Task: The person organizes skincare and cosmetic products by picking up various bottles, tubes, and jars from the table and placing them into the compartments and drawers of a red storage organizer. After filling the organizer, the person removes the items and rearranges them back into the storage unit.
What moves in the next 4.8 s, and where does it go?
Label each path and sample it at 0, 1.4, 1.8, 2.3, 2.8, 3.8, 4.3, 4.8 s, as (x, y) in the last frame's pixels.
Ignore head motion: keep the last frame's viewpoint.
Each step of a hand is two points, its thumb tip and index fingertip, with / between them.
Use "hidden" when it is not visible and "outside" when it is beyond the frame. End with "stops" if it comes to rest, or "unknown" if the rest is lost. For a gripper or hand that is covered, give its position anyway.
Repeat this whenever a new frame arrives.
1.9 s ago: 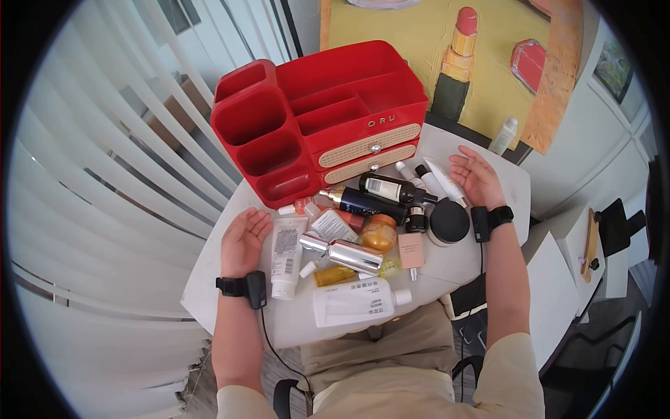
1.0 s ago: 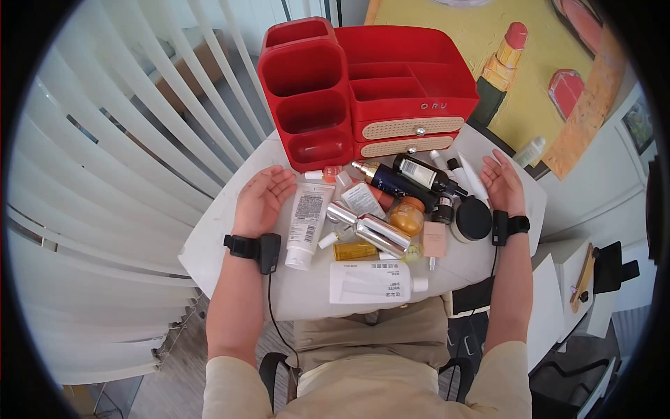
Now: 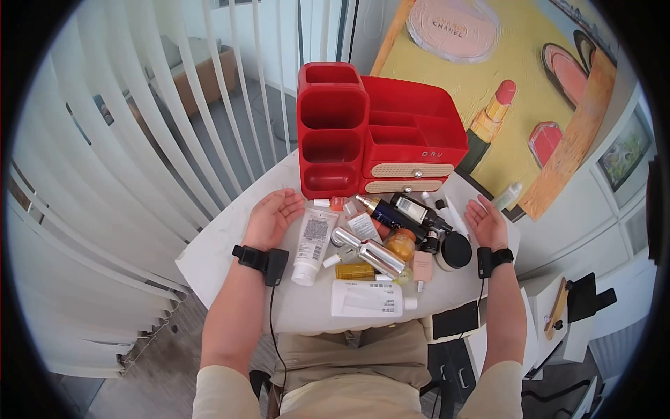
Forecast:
shiny silver pump bottle: (372, 252) (363, 240) (469, 127) (442, 91) (412, 90) stops
right hand: (491, 204)/(477, 197) (375, 260)/(378, 233) (462, 129)/(467, 119) (430, 96)/(441, 93) (404, 102)/(410, 98) (449, 268)/(470, 234) (448, 269)/(469, 237) (450, 274)/(471, 234)

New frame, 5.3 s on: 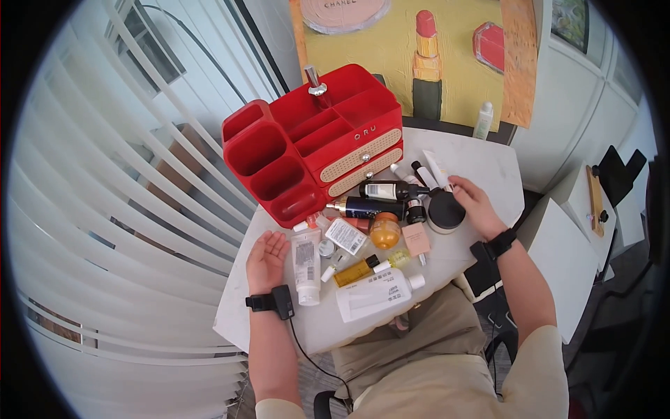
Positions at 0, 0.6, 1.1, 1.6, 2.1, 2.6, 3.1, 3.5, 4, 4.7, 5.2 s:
clear flat bottle with white label: (344, 235) (344, 235) (345, 236) (340, 235) (321, 199) (271, 89) (273, 94) (282, 115) (291, 110) stops
left hand: (260, 239)/(269, 232) (262, 241)/(268, 234) (329, 231)/(327, 217) (326, 221)/(325, 216) (303, 192)/(299, 182) (257, 61)/(244, 63) (271, 66)/(253, 70) (275, 95)/(257, 93) (278, 91)/(265, 86) (321, 237)/(324, 221) (333, 214)/(342, 198)
right hand: (456, 189)/(448, 183) (461, 151)/(454, 155) (460, 159)/(454, 156) stops

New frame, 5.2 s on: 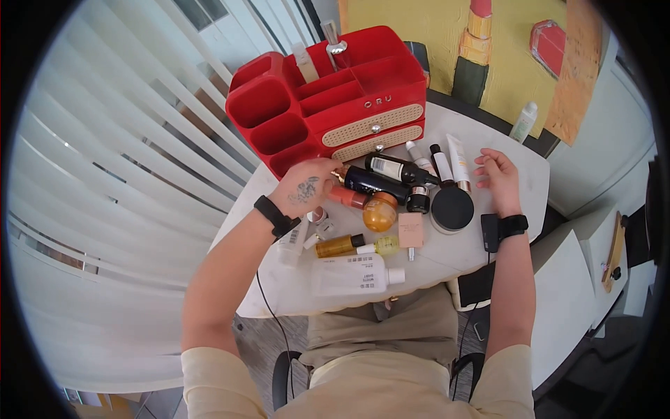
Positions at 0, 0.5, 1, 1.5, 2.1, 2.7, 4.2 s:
small pale yellow dropper bottle: (382, 246) (382, 246) (382, 246) (382, 247) (383, 246) (411, 226) (341, 68)
small clear dropper bottle with white cap: (320, 234) (320, 234) (320, 234) (326, 229) (321, 233) (316, 229) (299, 76)
left hand: (327, 182)/(341, 167) (331, 212)/(342, 197) (292, 232)/(296, 213) (300, 242)/(306, 229) (305, 242)/(309, 224) (309, 237)/(309, 230) (288, 66)/(291, 66)
right hand: (487, 158)/(481, 152) (483, 157)/(479, 151) (482, 173)/(478, 159) (391, 260)/(377, 241) (395, 258)/(382, 240) (411, 249)/(417, 223) (338, 76)/(344, 63)

